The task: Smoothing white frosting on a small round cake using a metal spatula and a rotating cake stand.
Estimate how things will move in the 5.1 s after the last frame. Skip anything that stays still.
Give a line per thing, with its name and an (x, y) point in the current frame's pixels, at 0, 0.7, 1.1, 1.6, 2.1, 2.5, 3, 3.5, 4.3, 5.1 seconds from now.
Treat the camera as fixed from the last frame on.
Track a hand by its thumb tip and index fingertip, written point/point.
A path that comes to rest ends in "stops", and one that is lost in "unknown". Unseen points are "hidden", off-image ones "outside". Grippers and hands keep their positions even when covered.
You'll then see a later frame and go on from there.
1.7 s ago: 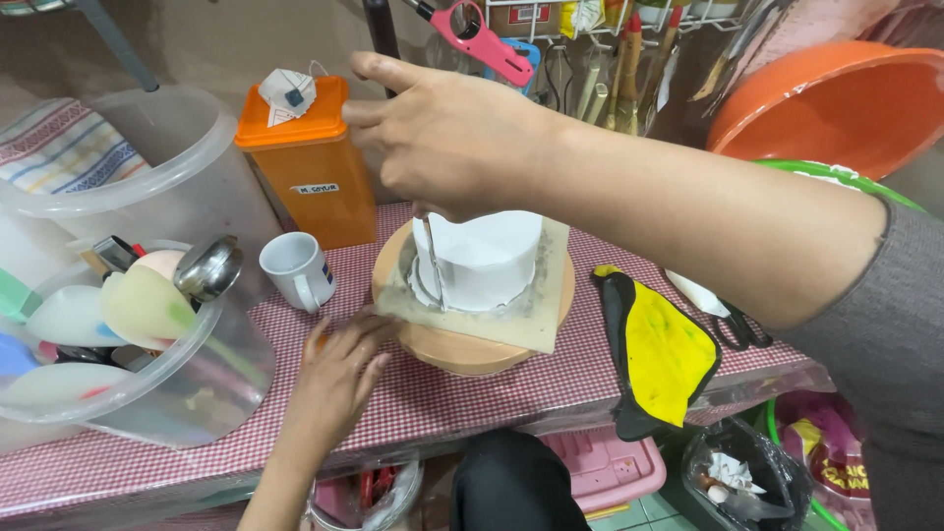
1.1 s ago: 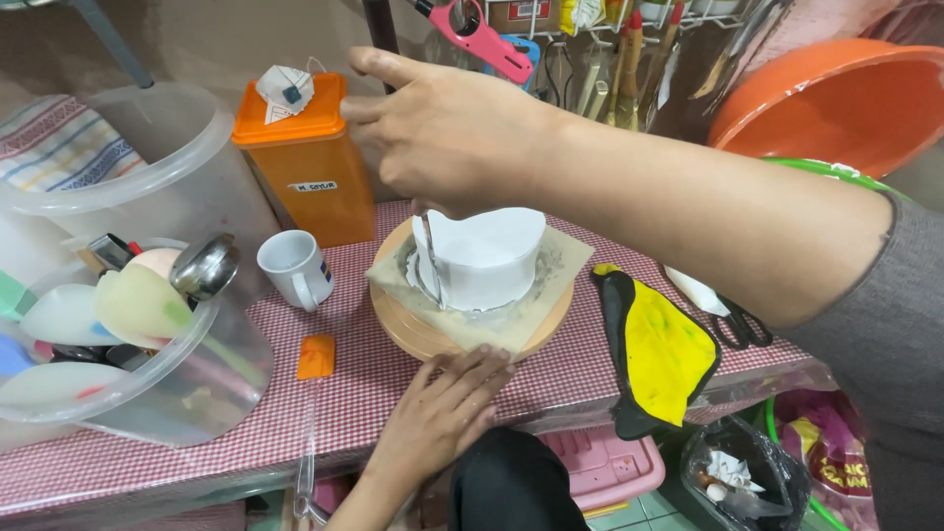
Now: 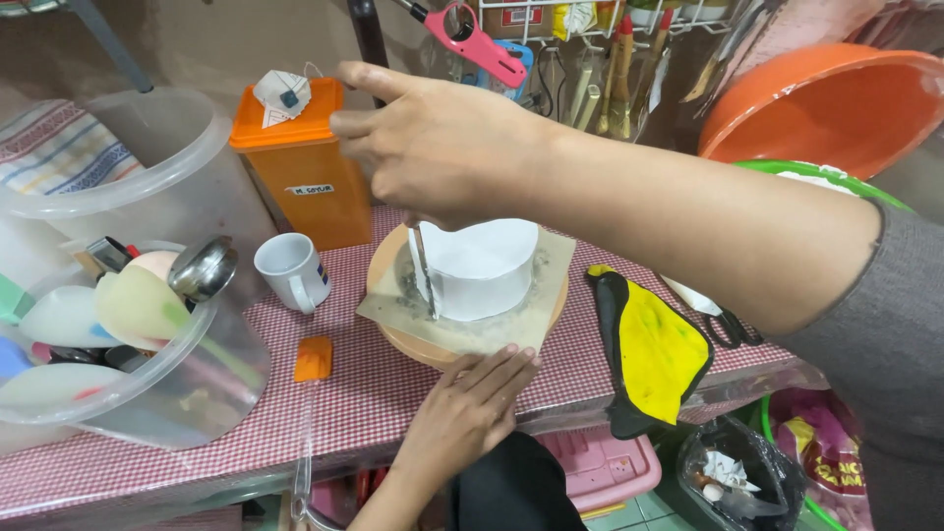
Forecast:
left hand: (508, 405)/(536, 363) (369, 384)/(385, 362) (506, 421)/(524, 373) (415, 406)/(432, 368) (475, 401)/(496, 359) (455, 407)/(472, 364) (393, 347)/(391, 317) (499, 407)/(510, 369) (484, 406)/(508, 371) (397, 388)/(407, 363)

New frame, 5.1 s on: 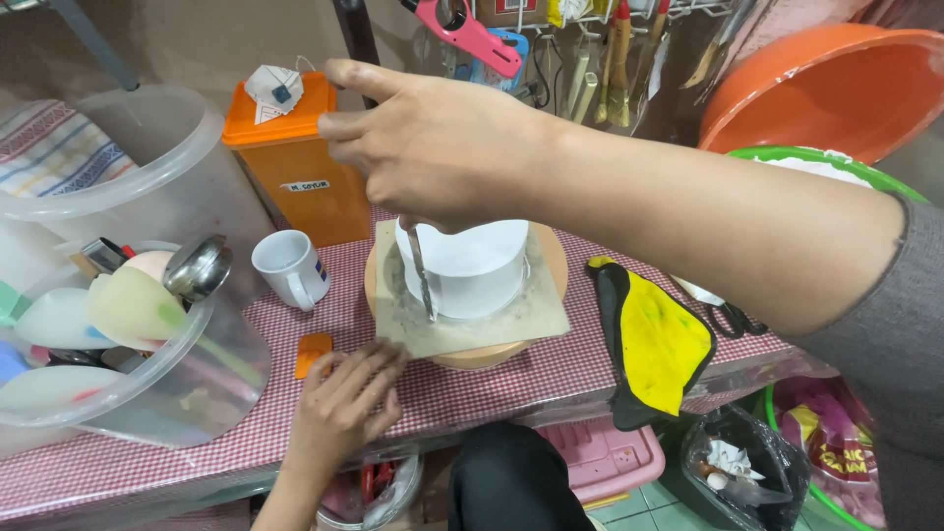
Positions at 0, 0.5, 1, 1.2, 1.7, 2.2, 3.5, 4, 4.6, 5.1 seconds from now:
metal icing spatula with black handle: (411, 236) (403, 233) (407, 229) (409, 226) (412, 225) (426, 223) (424, 232) (430, 237) (421, 238) (410, 237)
left hand: (397, 384)/(406, 359) (520, 403)/(537, 358) (398, 385)/(411, 356) (353, 350)/(358, 331) (493, 398)/(502, 353) (371, 344)/(372, 318) (405, 362)/(420, 348) (505, 419)/(529, 378) (372, 397)/(388, 359) (534, 407)/(554, 362)
right hand: (402, 192)/(412, 189) (395, 182)/(403, 185) (407, 179)/(410, 180) (408, 175)/(412, 178) (406, 175)/(409, 178) (428, 192)/(419, 178) (419, 182)/(422, 185) (419, 182)/(425, 188) (413, 187)/(424, 193) (404, 187)/(409, 195)

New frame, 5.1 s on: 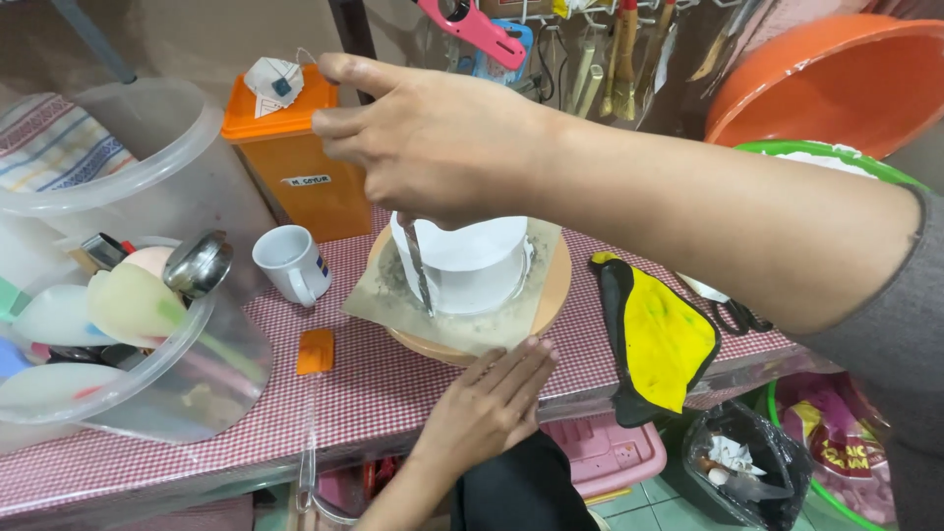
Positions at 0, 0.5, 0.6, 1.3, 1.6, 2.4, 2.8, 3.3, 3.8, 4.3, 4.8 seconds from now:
metal icing spatula with black handle: (409, 232) (412, 227) (415, 226) (418, 219) (428, 218) (433, 222) (429, 229) (431, 233) (424, 234) stops
left hand: (533, 403)/(555, 357) (424, 388)/(431, 345) (394, 373)/(403, 331) (476, 396)/(491, 359) (408, 372)/(419, 342) (474, 404)/(491, 362) (378, 350)/(386, 322) (517, 393)/(538, 360) (409, 387)/(419, 362) (510, 408)/(531, 362) (422, 393)/(434, 358)
right hand: (402, 180)/(408, 189) (410, 179)/(413, 180) (414, 175)/(417, 180) (416, 166)/(423, 169) (427, 170)/(426, 169) (428, 177)/(430, 175) (421, 181)/(426, 184) (420, 180)/(427, 185) (413, 189)/(423, 192) (403, 182)/(410, 189) (412, 194)/(413, 187)

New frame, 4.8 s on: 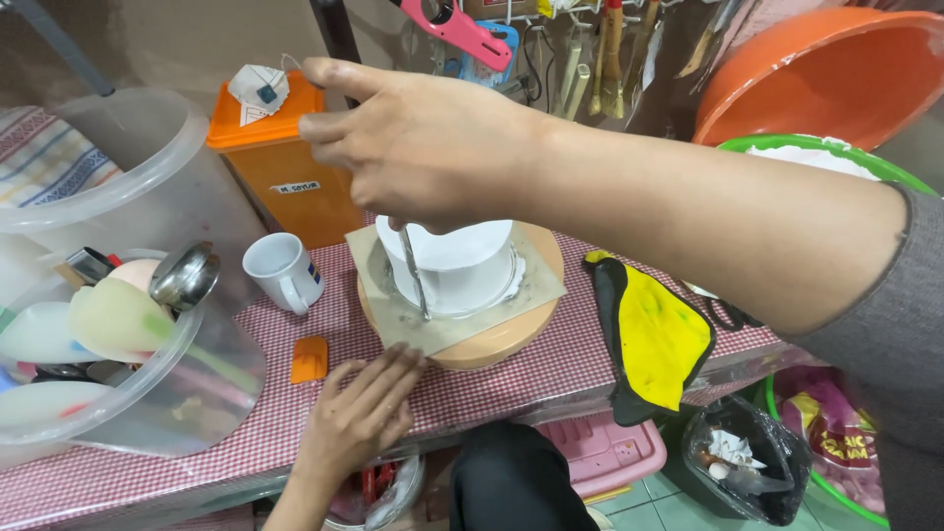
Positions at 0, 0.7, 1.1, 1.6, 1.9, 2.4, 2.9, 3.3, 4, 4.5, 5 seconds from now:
metal icing spatula with black handle: (404, 235) (404, 228) (413, 224) (415, 225) (417, 227) (456, 230) (833, 205) (851, 270) (831, 362) (561, 159) (558, 195)
white frosted cake on square board: (447, 265) (450, 262) (457, 258) (462, 258) (461, 259) (462, 262) (456, 248) stops
left hand: (414, 399)/(426, 363) (495, 401)/(518, 361) (410, 388)/(415, 350) (432, 363)/(432, 356) (494, 396)/(509, 351) (391, 381)/(397, 357) (438, 417)/(452, 377) (475, 413)/(492, 370) (500, 410)/(506, 358) (543, 393)/(544, 329) (547, 393)/(548, 329)
right hand: (395, 199)/(397, 193) (390, 179)/(399, 182) (405, 178)/(412, 180) (406, 171)/(412, 178) (406, 185)/(411, 181) (452, 226)/(458, 199) (906, 285)/(891, 302) (891, 359)/(879, 305) (925, 492)/(897, 412) (618, 182)/(576, 154) (608, 215)/(565, 190)

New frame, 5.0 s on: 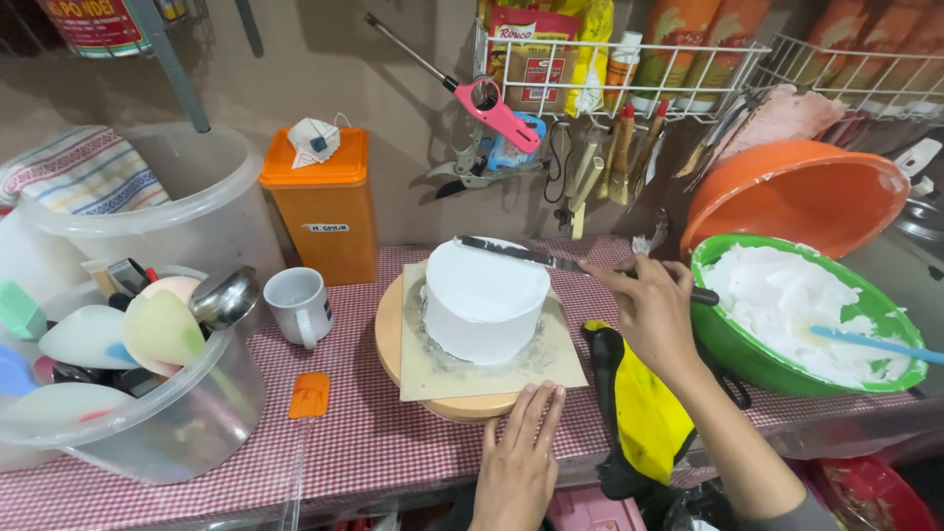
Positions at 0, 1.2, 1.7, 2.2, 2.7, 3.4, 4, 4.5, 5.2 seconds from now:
metal icing spatula with black handle: (578, 267) (539, 237) (528, 234) (541, 277) (529, 237) (538, 248) (530, 231) (539, 265) (544, 307)
white frosted cake on square board: (485, 302) (469, 302) (467, 303) (466, 298) (471, 297) (474, 295) stops
left hand: (553, 455)/(560, 390) (485, 474)/(497, 429) (467, 473)/(491, 423) (393, 430)/(394, 394) (477, 470)/(501, 417) (445, 462)/(473, 412) (405, 446)/(425, 394) (465, 465)/(484, 407) (437, 458)/(461, 409)
right hand: (622, 289)/(586, 263) (590, 253)/(553, 230) (573, 243)/(544, 226) (604, 275)/(564, 265) (582, 243)/(543, 228) (589, 257)/(553, 239) (568, 237)/(536, 224) (615, 269)/(571, 254) (610, 285)/(569, 285)

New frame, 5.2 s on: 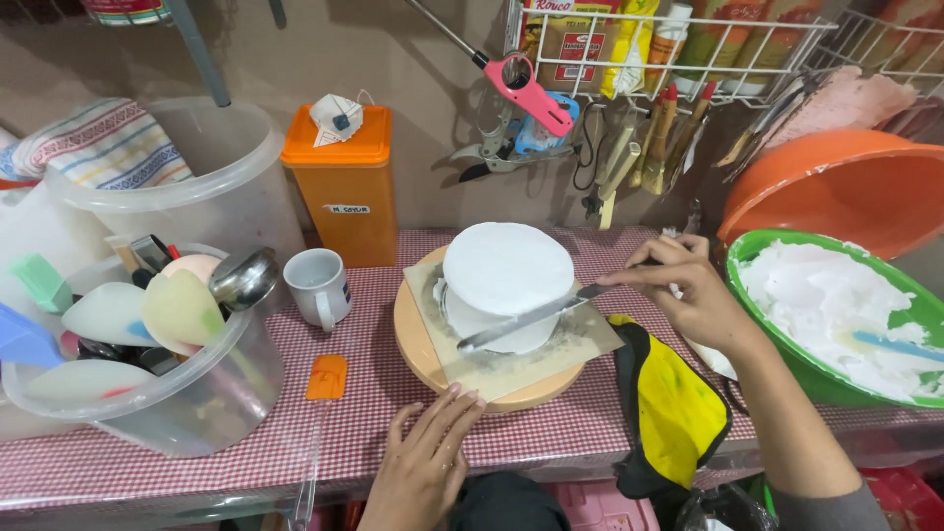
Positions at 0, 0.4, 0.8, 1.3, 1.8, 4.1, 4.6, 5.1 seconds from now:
metal icing spatula with black handle: (572, 301) (581, 235) (599, 330) (865, 356) (878, 494) (547, 66) (580, 95) (603, 57)
left hand: (455, 449)/(482, 402) (458, 451)/(482, 403) (463, 451)/(484, 403) (516, 464)/(541, 419) (519, 465)/(542, 425) unknown
right hand: (644, 281)/(600, 279) (629, 251)/(593, 231) (672, 331)/(634, 321) (864, 433)/(878, 385) outside (621, 72)/(563, 49) (667, 77)/(596, 44) (640, 69)/(583, 54)

